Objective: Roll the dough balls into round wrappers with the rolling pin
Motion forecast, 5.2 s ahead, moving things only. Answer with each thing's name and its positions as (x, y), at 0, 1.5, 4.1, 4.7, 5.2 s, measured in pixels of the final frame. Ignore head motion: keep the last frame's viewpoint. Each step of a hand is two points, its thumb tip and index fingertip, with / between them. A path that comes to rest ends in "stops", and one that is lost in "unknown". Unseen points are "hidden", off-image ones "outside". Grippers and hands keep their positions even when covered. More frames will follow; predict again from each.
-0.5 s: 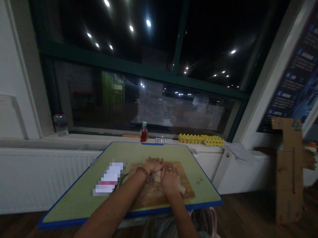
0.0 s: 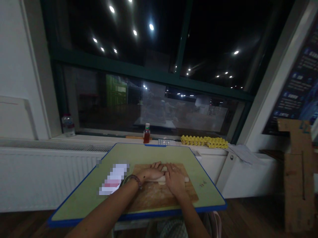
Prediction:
wooden rolling pin: (167, 179) (167, 181) (165, 173) stops

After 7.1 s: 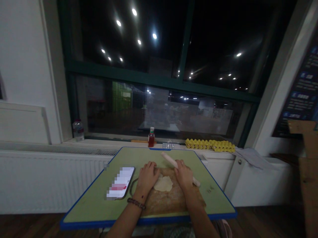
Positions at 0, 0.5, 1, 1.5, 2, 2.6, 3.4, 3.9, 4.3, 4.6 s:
flat round dough wrapper: (163, 184) (163, 184) (165, 185) (165, 185) (164, 178) stops
left hand: (158, 169)/(156, 167) (162, 175)/(158, 176) (160, 172)/(160, 172) (163, 176)/(162, 175) (161, 168)/(162, 168) (161, 165)/(160, 166) (162, 167)/(165, 169) stops
right hand: (176, 168)/(176, 165) (176, 171)/(176, 167) (173, 174)/(173, 169) (174, 170)/(173, 170) (175, 168)/(174, 168) (169, 171)/(169, 172) (169, 171)/(167, 172) stops

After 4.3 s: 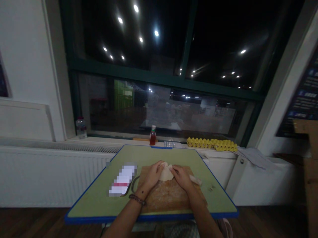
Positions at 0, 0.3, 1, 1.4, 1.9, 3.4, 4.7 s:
left hand: (164, 164)/(166, 167) (165, 165)/(167, 169) (167, 169)/(169, 173) (169, 172)/(169, 170) (168, 169)/(170, 171) (166, 166)/(168, 169) (168, 169)/(168, 173)

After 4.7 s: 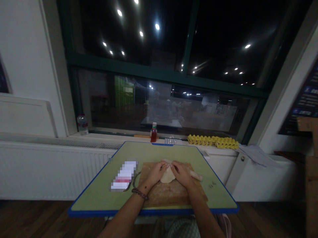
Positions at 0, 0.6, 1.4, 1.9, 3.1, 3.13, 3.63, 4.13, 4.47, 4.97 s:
wooden rolling pin: (181, 169) (181, 169) (183, 166) (184, 163) (163, 160) (163, 160) (157, 160) (165, 163) (160, 168) (165, 164)
flat round dough wrapper: (168, 174) (167, 174) (168, 177) (167, 177) (158, 180) stops
left hand: (168, 165)/(169, 169) (168, 164)/(169, 168) (167, 169)/(168, 170) (164, 182)/(165, 175) (162, 186)/(161, 175) (163, 186)/(162, 175) (164, 187)/(162, 178) (165, 187)/(162, 175) (165, 187)/(162, 178) (164, 187)/(162, 175)
right hand: (172, 166)/(170, 167) (174, 164)/(172, 165) (178, 161)/(179, 159) (179, 159)/(178, 155) (156, 157)/(161, 162) (156, 158)/(160, 162) (151, 161)/(155, 165) (158, 159)/(164, 164) (153, 167)/(157, 169) (155, 163)/(160, 167)

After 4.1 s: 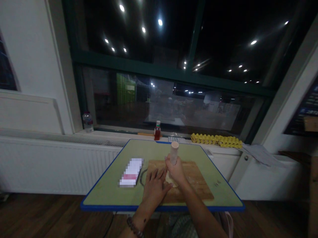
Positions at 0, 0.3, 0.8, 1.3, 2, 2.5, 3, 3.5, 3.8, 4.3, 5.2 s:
wooden rolling pin: (173, 161) (168, 166) (173, 162) (169, 165) (167, 157) (169, 156) (162, 153) (197, 146) (200, 160) (186, 170) (178, 173)
flat round dough wrapper: (170, 178) (170, 178) (170, 178) (170, 178) (170, 178) (170, 178) (170, 178) (170, 178) (180, 173) (179, 173) (176, 176)
left hand: (171, 184)/(167, 172) (171, 184)/(168, 175) (171, 184)/(168, 172) (171, 184)/(167, 175) (169, 183)/(166, 172) (169, 184)/(166, 171) (169, 183)/(165, 173) (172, 181)/(164, 169) (181, 181)/(175, 166) (170, 176)/(170, 165) (170, 166)/(170, 159)
right hand: (166, 156)/(170, 162) (160, 165)/(164, 166) (163, 160)/(167, 164) (160, 166)/(164, 168) (160, 157)/(164, 159) (162, 156)/(165, 160) (157, 157)/(160, 159) (188, 143)/(191, 146) (195, 159)/(195, 157) (179, 168)/(177, 164) unknown

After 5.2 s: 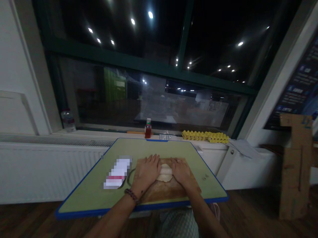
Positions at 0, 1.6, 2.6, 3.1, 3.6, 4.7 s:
left hand: (159, 164)/(159, 157) (159, 172)/(161, 163) (161, 167)/(160, 158) (158, 158)/(155, 152) (159, 162)/(159, 157) (160, 162)/(159, 155)

